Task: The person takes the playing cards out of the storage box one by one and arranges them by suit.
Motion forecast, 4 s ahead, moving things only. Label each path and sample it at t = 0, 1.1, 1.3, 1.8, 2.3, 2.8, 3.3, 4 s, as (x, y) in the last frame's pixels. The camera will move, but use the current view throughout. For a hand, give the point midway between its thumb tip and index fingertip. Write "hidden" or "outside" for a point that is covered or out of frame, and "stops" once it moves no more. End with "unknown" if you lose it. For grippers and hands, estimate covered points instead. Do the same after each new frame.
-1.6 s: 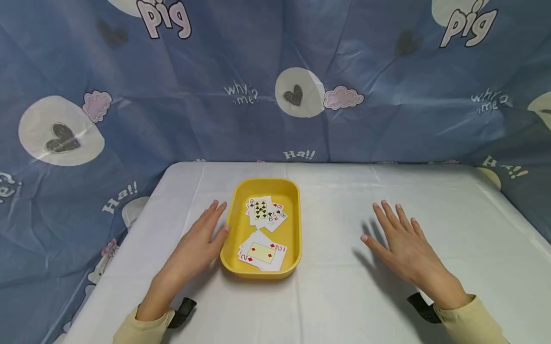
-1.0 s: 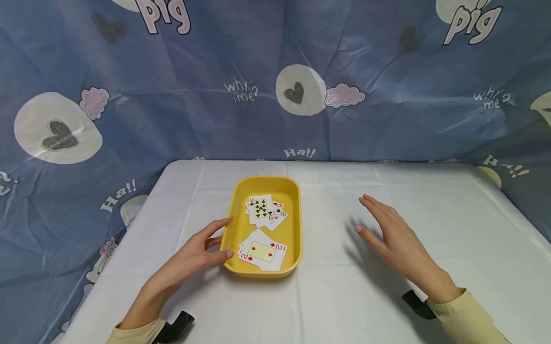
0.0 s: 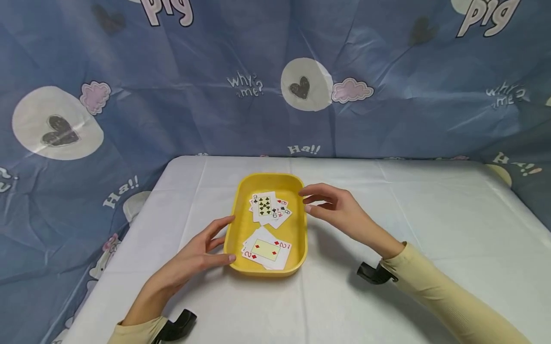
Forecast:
nine of clubs card: (265, 206) (264, 207) (261, 211) (258, 209) (255, 203) (301, 181) (326, 204) (320, 208)
right hand: (297, 201) (253, 202) (252, 207) (251, 208) (247, 195) (297, 174) (321, 197) (321, 194)

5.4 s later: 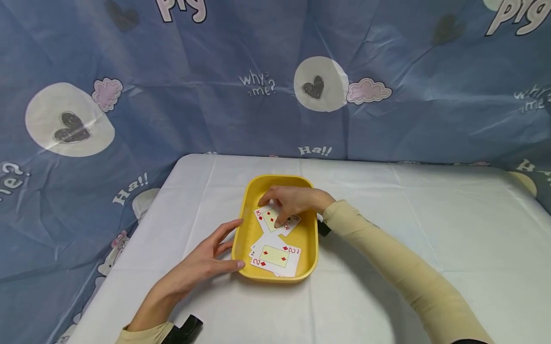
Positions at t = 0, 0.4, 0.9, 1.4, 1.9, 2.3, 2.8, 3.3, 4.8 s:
three of diamonds card: (271, 221) (271, 218) (267, 214) (269, 198) (292, 191) (312, 194) (341, 196) (362, 207) (374, 219)
right hand: (262, 216) (262, 218) (256, 207) (260, 188) (285, 180) (306, 182) (335, 185) (356, 197) (353, 198)

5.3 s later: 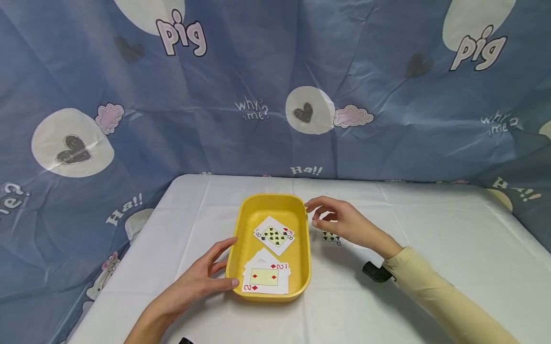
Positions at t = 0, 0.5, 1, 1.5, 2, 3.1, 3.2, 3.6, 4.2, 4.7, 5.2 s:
eight of spades card: (275, 236) (275, 236) (274, 237) (267, 236) (262, 232) (275, 212) (281, 212) (296, 209) (326, 206) (358, 207) (387, 219)
right hand: (304, 216) (276, 224) (258, 233) (255, 236) (252, 230) (266, 204) (272, 202) (291, 199) (322, 196) (353, 197) (380, 209)

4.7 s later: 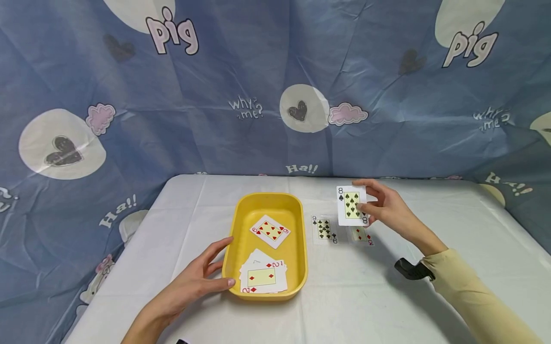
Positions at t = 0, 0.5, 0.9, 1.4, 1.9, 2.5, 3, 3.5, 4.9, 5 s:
eight of spades card: (352, 205) (381, 217) (390, 225) (389, 230) stops
right hand: (348, 195) (375, 207) (383, 217) (382, 222) (381, 210) (318, 216) (270, 223) (257, 223) (249, 230) (249, 228)

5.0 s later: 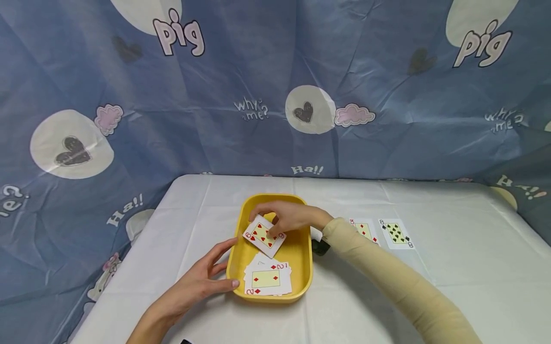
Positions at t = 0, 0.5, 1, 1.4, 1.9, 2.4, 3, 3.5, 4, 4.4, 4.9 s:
six of hearts card: (264, 235) (278, 221) (302, 213) (333, 209) (374, 209) (405, 216) (430, 227) (431, 232) stops
right hand: (253, 229) (268, 212) (297, 201) (329, 196) (370, 197) (399, 201) (423, 214) (424, 223) (420, 217) (381, 211) (322, 218)

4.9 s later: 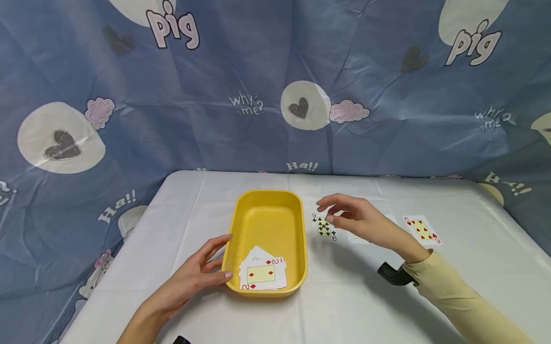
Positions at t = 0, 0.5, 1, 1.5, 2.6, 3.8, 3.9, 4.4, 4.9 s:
two of diamonds card: (261, 273) (261, 273) (260, 275) (256, 263) (257, 242) (270, 216) stops
king of spades card: hidden hidden hidden (269, 280) (262, 271) (261, 242) (260, 242) hidden hidden
two of clubs card: hidden hidden hidden hidden hidden (264, 271) (265, 270) (259, 259) (258, 255)
right hand: (317, 214) (260, 240) (246, 258) (252, 248) (243, 251) (251, 268) (252, 268) (250, 256) (247, 258)

